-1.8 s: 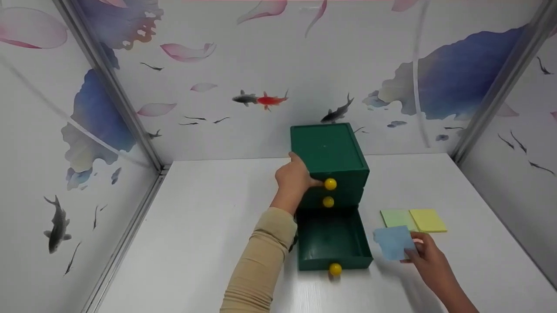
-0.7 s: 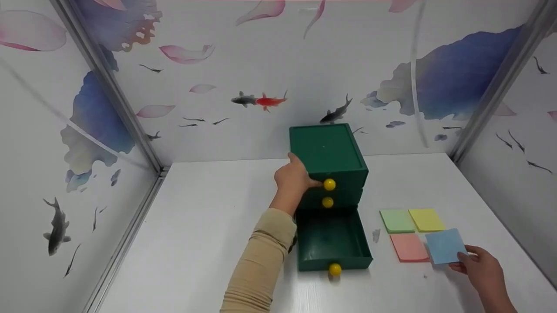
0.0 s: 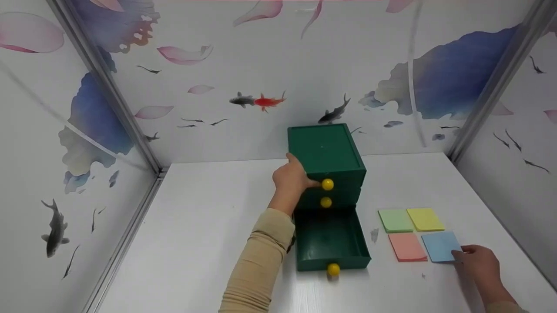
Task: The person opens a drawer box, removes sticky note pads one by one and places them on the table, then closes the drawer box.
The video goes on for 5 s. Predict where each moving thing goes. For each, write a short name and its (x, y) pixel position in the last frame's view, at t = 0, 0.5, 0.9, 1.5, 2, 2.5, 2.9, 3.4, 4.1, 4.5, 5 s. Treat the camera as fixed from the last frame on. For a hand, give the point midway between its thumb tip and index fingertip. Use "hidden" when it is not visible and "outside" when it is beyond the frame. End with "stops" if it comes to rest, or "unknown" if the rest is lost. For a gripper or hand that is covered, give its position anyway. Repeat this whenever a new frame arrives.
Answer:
right hand: (460, 253) (456, 253) (456, 254) (448, 248) (419, 246) (409, 252) (408, 253) (406, 255) (407, 260) stops

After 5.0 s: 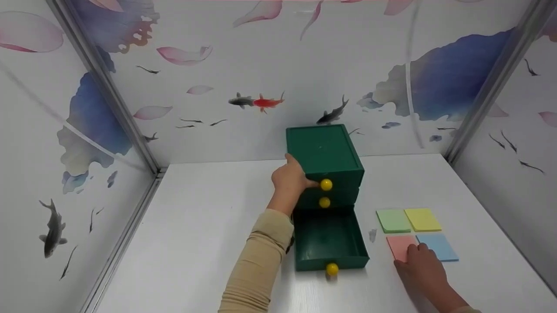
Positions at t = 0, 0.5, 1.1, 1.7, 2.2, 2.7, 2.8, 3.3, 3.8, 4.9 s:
green drawer with yellow knob: (330, 241) (330, 241) (330, 241) (330, 240) (327, 234) (325, 229) (325, 228) (326, 227) (326, 225) (323, 219)
right hand: (406, 260) (402, 260) (379, 261) (368, 257) (366, 252) (363, 244) (363, 242) (363, 238) (362, 232) (356, 216)

